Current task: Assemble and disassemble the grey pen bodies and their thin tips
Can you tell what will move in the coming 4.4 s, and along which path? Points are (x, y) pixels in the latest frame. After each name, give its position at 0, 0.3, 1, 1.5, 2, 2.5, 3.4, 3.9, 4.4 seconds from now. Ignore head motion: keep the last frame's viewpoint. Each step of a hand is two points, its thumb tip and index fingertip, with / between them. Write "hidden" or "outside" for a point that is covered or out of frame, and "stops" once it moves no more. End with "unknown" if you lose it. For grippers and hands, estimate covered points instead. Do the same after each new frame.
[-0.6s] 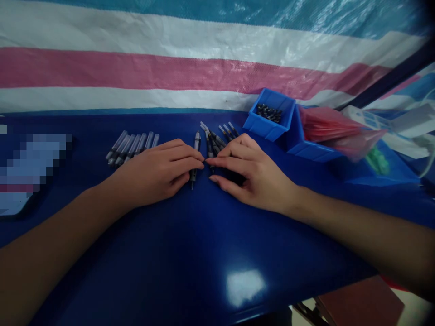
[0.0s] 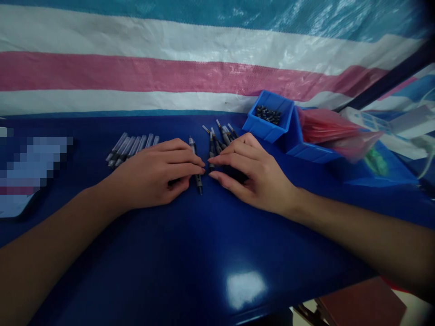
grey pen with clear barrel: (196, 167) (201, 161) (216, 145) (212, 148) (210, 145) (212, 147) (214, 151) (215, 154) (213, 159)
left hand: (191, 173)/(205, 174) (193, 175)/(205, 175) (187, 152)/(206, 146) (193, 155)/(199, 148) (192, 154)/(196, 150) (191, 154)/(196, 150) (192, 160)/(197, 155) (193, 161)/(199, 157) (194, 166)/(204, 158)
right hand: (212, 179)/(207, 167) (210, 197)/(204, 189) (231, 145)/(232, 145) (229, 143)/(233, 148) (228, 144)/(227, 138) (233, 138)/(228, 143) (226, 155)/(229, 147) (219, 165)/(222, 141) (221, 169)/(223, 162)

